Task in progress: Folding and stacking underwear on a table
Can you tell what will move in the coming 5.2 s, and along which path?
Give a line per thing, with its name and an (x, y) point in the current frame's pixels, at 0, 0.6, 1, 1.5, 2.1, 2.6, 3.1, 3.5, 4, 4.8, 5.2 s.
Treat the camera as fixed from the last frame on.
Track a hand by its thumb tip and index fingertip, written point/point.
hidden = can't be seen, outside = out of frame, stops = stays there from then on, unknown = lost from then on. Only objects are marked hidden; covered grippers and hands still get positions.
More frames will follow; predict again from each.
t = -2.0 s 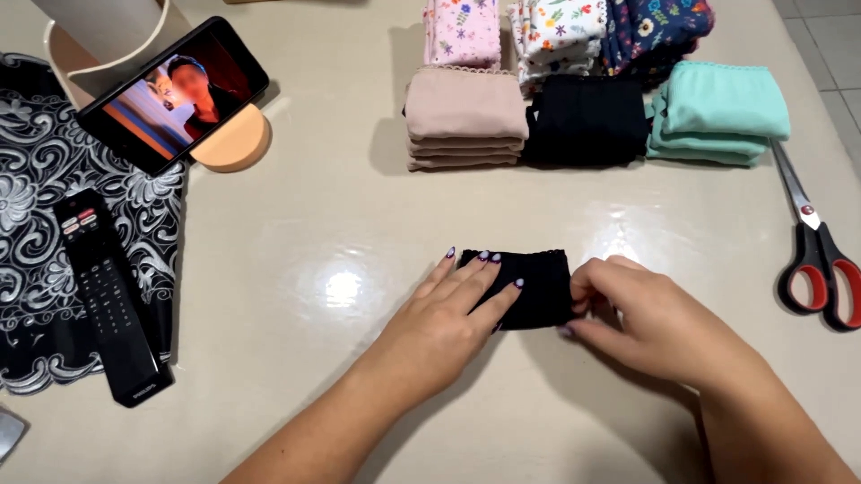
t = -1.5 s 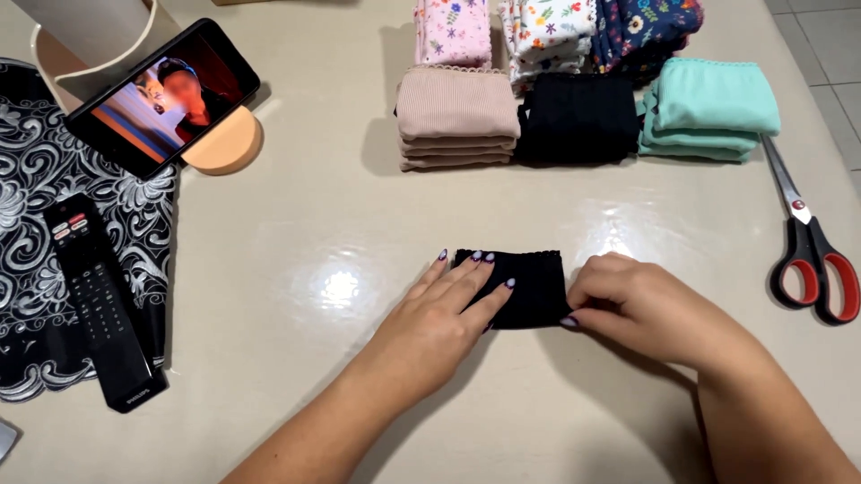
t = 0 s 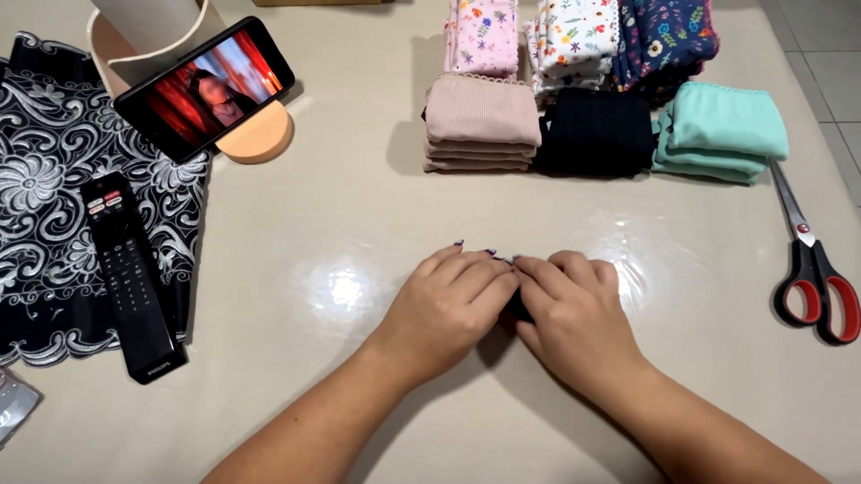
black underwear: (517, 298) (557, 282) (529, 325) (530, 329) (521, 320) (519, 307) (518, 310) (517, 308) (511, 297) stops
left hand: (508, 288)/(514, 279) (529, 317)/(512, 263) (496, 296)/(507, 288) (493, 279)/(504, 289) (514, 309)/(493, 310) (505, 296)/(488, 299) (505, 296)/(487, 301) (502, 295)/(485, 299) (487, 272)/(494, 269) stops
right hand: (520, 314)/(519, 286) (556, 270)/(550, 255) (573, 294)/(559, 272) (573, 285)/(567, 292) (541, 322)/(554, 243) (548, 349)/(545, 239) (554, 332)/(540, 254) (578, 300)/(574, 249) (576, 342)/(552, 311) (571, 345)/(572, 311) (614, 347)/(593, 331)

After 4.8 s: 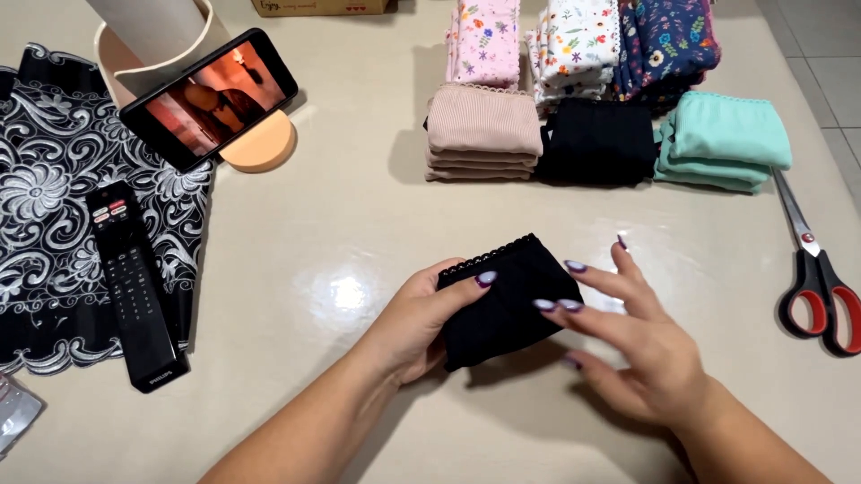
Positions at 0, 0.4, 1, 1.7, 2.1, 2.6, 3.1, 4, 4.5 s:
black underwear: (510, 302) (513, 304) (511, 304) (521, 322) (527, 336) (570, 284) (620, 115) (595, 117) (592, 123)
left hand: (487, 278)/(492, 275) (487, 280)/(495, 275) (488, 281)/(493, 277) (508, 307)/(493, 310) (518, 317)/(510, 311) (476, 269)/(497, 267) (492, 308)/(503, 299) (493, 316)/(500, 314) (492, 317)/(497, 316)
right hand: (571, 351)/(572, 316) (614, 353)/(593, 336) (595, 355)/(576, 324) (577, 325)/(594, 245) (565, 313)/(560, 303) (622, 257)/(612, 249) (679, 63)/(680, 67) (597, 92)/(600, 72) (549, 141)/(574, 96)

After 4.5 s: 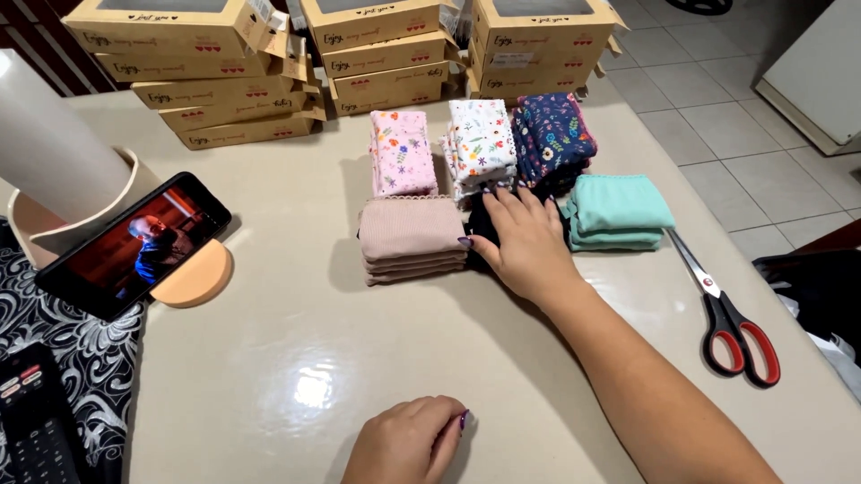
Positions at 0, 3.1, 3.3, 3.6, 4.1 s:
mint green underwear: hidden outside (782, 378) (521, 411) (496, 415)
right hand: (473, 238)/(488, 196) outside outside/(852, 339) (584, 364)/(554, 321) (566, 382)/(550, 324)

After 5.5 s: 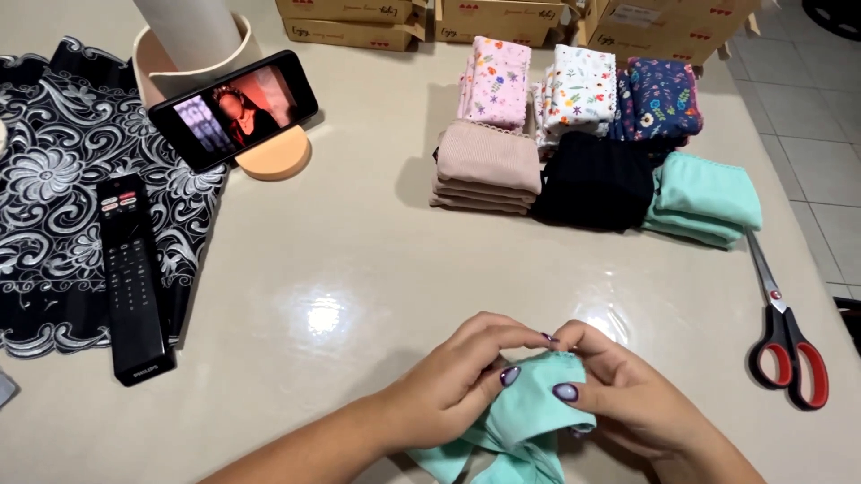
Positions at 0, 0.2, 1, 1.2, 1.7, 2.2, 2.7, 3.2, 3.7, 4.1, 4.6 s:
mint green underwear: (527, 414) (548, 416) (605, 304) (596, 318) (577, 287) (549, 347) (532, 329) (527, 321) (526, 321) (513, 325) (509, 329)
left hand: (505, 367)/(544, 340) (524, 410)/(544, 347) (420, 290)/(433, 281) (425, 324)/(431, 278) (376, 260)/(363, 258) (391, 286)/(377, 257) (386, 266)/(381, 236) (376, 262)/(374, 258) (398, 257)/(402, 242) (429, 258)/(424, 240) (440, 269)/(436, 252)
right hand: (560, 389)/(556, 359) (592, 373)/(597, 339) outside outside outside (747, 321)/(749, 324) (673, 284)/(681, 289) (674, 287)/(662, 285) (678, 262)/(680, 247) (545, 304)/(548, 261) (521, 315)/(494, 295)

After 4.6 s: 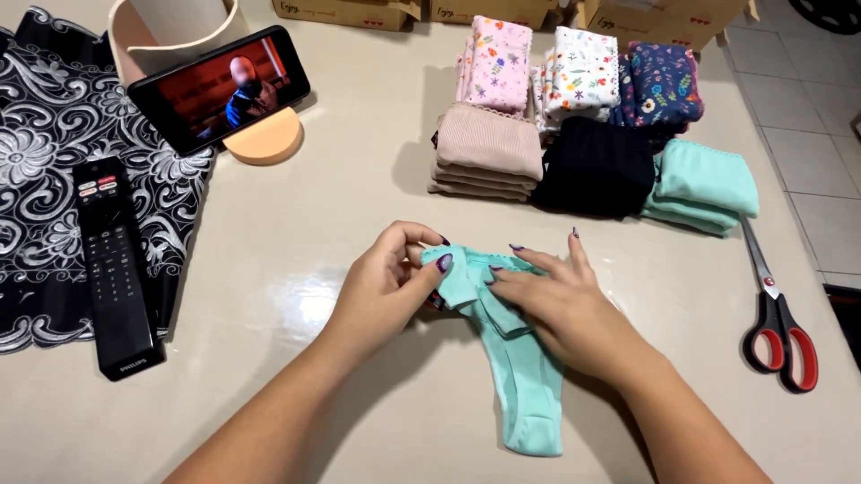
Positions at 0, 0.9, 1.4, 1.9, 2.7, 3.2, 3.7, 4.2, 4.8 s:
mint green underwear: (511, 323) (514, 331) (526, 334) (537, 326) (537, 333) (536, 331) (540, 327) (535, 313) (543, 310)
left hand: (442, 262)/(438, 244) (443, 268)/(440, 248) (483, 326)/(513, 279) (490, 304)/(497, 298) (496, 337)/(520, 311) (487, 345)/(521, 305) (488, 334)/(523, 304) (525, 373)/(525, 362) (531, 357)/(527, 362)
right hand: (522, 308)/(496, 288) (522, 292)/(513, 273) (541, 294)/(550, 245) (582, 284)/(578, 272) (570, 313)/(574, 283) (542, 432)/(555, 445) (520, 300)/(520, 271) (552, 352)/(537, 344) (557, 373)/(545, 373)

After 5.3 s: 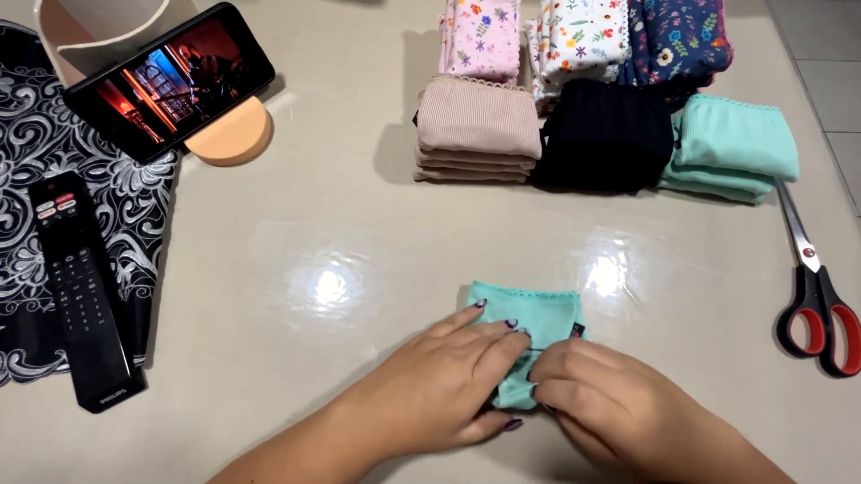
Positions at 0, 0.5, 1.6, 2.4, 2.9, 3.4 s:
mint green underwear: (527, 339) (537, 335) (537, 329) (528, 331) (523, 327) (532, 299)
left hand: (513, 421)/(525, 340) (491, 343)/(518, 296) (488, 348)/(524, 319) (497, 351)/(519, 317) (501, 323)/(482, 245) (552, 433)/(562, 393)
right hand: (546, 405)/(534, 394) (546, 308)/(545, 289) (588, 376)/(592, 354) (543, 354)/(524, 339) (534, 351)/(524, 336) (561, 345)/(541, 300)

